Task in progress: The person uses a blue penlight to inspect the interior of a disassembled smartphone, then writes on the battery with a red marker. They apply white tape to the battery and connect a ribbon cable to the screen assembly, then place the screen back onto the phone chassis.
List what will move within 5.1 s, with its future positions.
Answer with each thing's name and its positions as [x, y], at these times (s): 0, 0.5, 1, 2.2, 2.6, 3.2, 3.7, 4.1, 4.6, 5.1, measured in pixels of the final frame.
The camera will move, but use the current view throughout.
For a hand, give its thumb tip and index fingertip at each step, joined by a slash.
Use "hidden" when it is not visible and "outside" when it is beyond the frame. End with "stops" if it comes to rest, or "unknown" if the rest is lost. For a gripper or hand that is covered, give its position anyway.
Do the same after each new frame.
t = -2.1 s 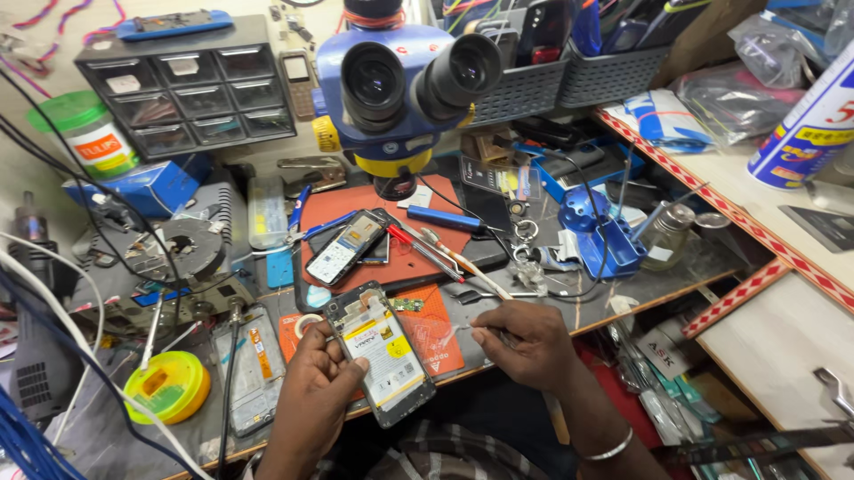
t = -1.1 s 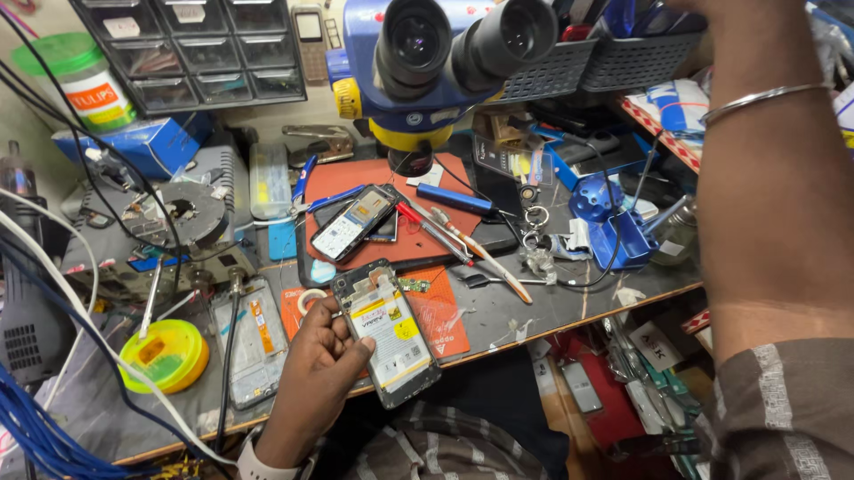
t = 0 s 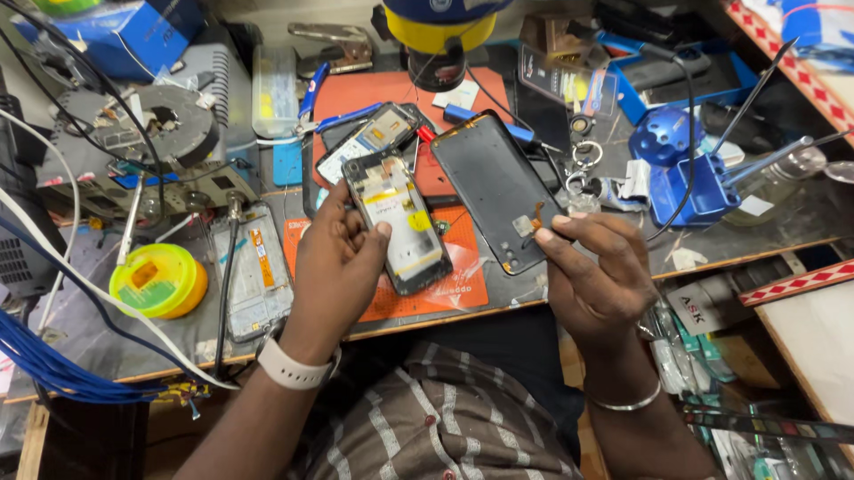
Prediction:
open phone chassis with white and yellow battery: [398, 221] [397, 225] [369, 198] [369, 198] [369, 198] [369, 198] [369, 198] hidden hidden hidden
black phone screen assembly with ribbon cable: [496, 191] [477, 206] [448, 227] [417, 225] [418, 226] [410, 222] [411, 219] [403, 214] stops
left hand: [385, 230]/[365, 176] [397, 237]/[340, 185] [469, 295]/[454, 273] [420, 286]/[401, 227] [420, 287]/[400, 227] [415, 279]/[394, 223] [418, 282]/[394, 226] [421, 284]/[389, 233] [413, 278]/[381, 233] [412, 275]/[382, 238]
right hand: [547, 238]/[541, 234] [526, 248]/[520, 245] [491, 277]/[480, 279] [462, 287]/[461, 268] [461, 279]/[465, 270] [441, 296]/[440, 268] [441, 278]/[443, 271] [442, 266]/[447, 268] [432, 269]/[435, 261] [427, 264]/[432, 258]

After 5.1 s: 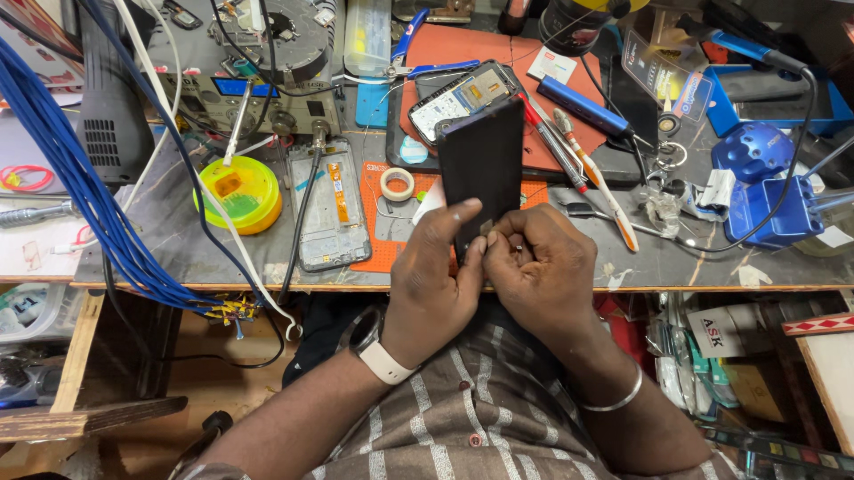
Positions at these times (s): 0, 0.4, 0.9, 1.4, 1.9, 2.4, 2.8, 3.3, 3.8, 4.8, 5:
black phone screen assembly with ribbon cable: [482, 177] [460, 171] [464, 177] [463, 176] [465, 176] [462, 174] [473, 174] [470, 174] [465, 184] stops
left hand: [481, 242]/[468, 198] [469, 234]/[445, 177] [470, 236]/[450, 180] [463, 237]/[452, 177] [465, 239]/[463, 192] [485, 249]/[486, 227] [482, 240]/[477, 228] [488, 245]/[480, 232] [497, 266]/[489, 211] [489, 251]/[476, 225] [492, 254]/[481, 227]
right hand: [493, 235]/[500, 230] [524, 241]/[530, 208] [501, 249]/[501, 214] [501, 252]/[502, 239] [497, 251]/[495, 228] [504, 244]/[500, 228] [507, 253]/[524, 189] [517, 229]/[517, 215] [500, 218]/[504, 206] [514, 261]/[528, 245] [509, 262]/[515, 243]

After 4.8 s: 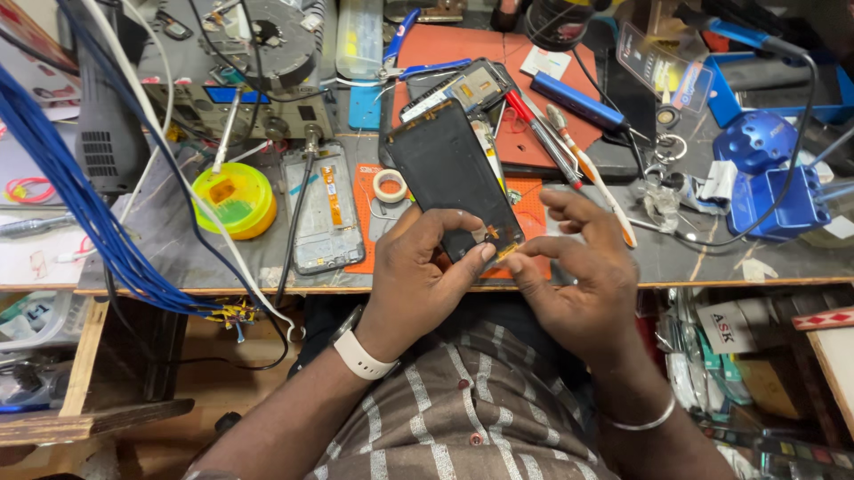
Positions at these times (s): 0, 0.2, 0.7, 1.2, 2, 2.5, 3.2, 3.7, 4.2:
black phone screen assembly with ribbon cable: [454, 185] [454, 184] [456, 183] [460, 183] [478, 182] [479, 182] [482, 185] [468, 178] [467, 179]
left hand: [486, 250]/[472, 224] [489, 253]/[477, 226] [484, 257]/[477, 235] [482, 258]/[478, 221] [472, 246]/[463, 195] [471, 243]/[462, 190] [470, 249]/[460, 186] [463, 242]/[448, 181] [463, 242]/[448, 181]
right hand: [511, 259]/[525, 243] [506, 260]/[513, 241] [500, 248]/[514, 225] [499, 241]/[517, 186] [499, 245]/[501, 192] [499, 240]/[503, 185] [492, 244]/[501, 181] [500, 254]/[505, 181] [512, 232]/[511, 187]

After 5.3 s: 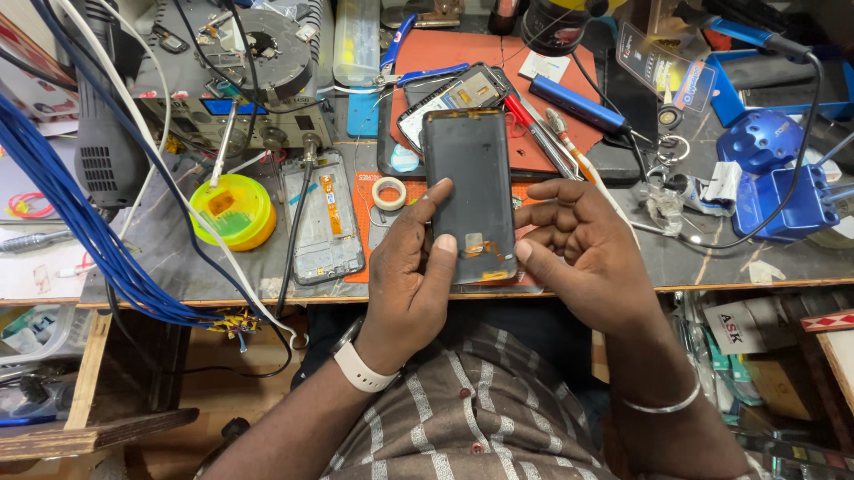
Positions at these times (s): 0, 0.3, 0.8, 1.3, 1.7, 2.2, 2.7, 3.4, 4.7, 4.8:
black phone screen assembly with ribbon cable: [471, 195] [468, 191] [453, 186] [456, 182] [456, 182] [457, 183] [460, 185] [444, 186] stops
left hand: [449, 242]/[440, 181] [452, 243]/[405, 168] [454, 244]/[418, 188] [455, 243]/[421, 191] [456, 242]/[424, 188] [455, 242]/[435, 195] [459, 244]/[447, 215] [466, 251]/[433, 203] stops
right hand: [524, 249]/[533, 193] [522, 247]/[536, 200] [496, 254]/[502, 239] [501, 251]/[507, 235] [504, 261]/[497, 241] [489, 271]/[491, 242] [487, 254]/[514, 241] [510, 273]/[533, 207] [516, 258]/[518, 245] [516, 258]/[508, 245]

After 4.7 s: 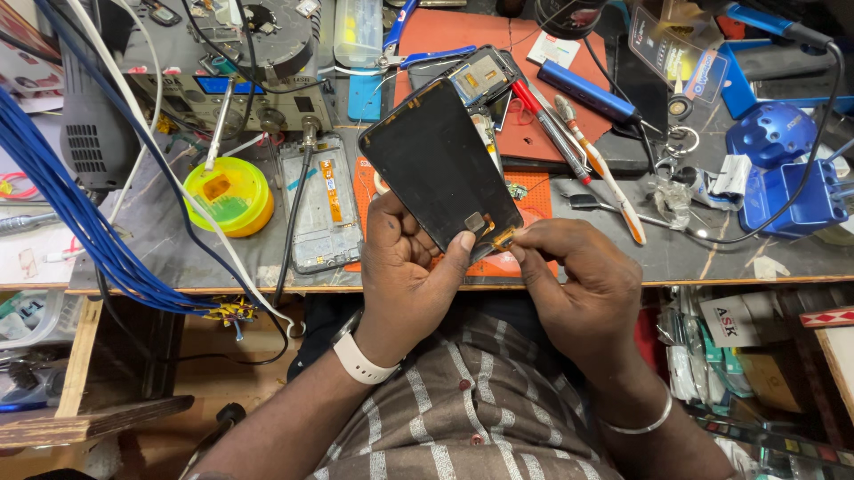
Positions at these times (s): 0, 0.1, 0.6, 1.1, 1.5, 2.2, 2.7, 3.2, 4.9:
black phone screen assembly with ribbon cable: [442, 172] [442, 171] [445, 173] [425, 178] [426, 177] [431, 186] [434, 194] [429, 188] hidden
left hand: [464, 238]/[431, 192] [464, 238]/[430, 193] [473, 241]/[442, 200] [462, 240]/[425, 184] [463, 236]/[427, 179] [466, 242]/[427, 186] [468, 242]/[432, 199] [466, 242]/[429, 195] [488, 186]/[442, 153]
right hand: [519, 248]/[522, 235] [520, 249]/[512, 235] [513, 257]/[488, 228] [493, 254]/[496, 236] [494, 258]/[498, 244] [488, 261]/[500, 240] [491, 257]/[508, 226] [487, 250]/[516, 208] unknown

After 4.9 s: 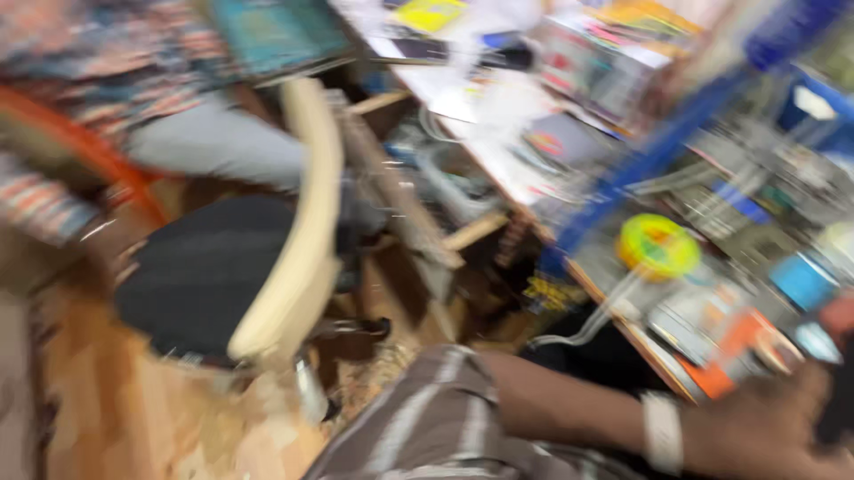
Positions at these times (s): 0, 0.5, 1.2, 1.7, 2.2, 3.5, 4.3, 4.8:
black phone screen assembly with ribbon cable: hidden hidden outside outside [851, 399] outside outside outside
left hand: outside/[822, 396] [851, 432]/[817, 366] outside/[834, 401] [842, 479]/[847, 391] [831, 476]/[837, 414] outside outside outside

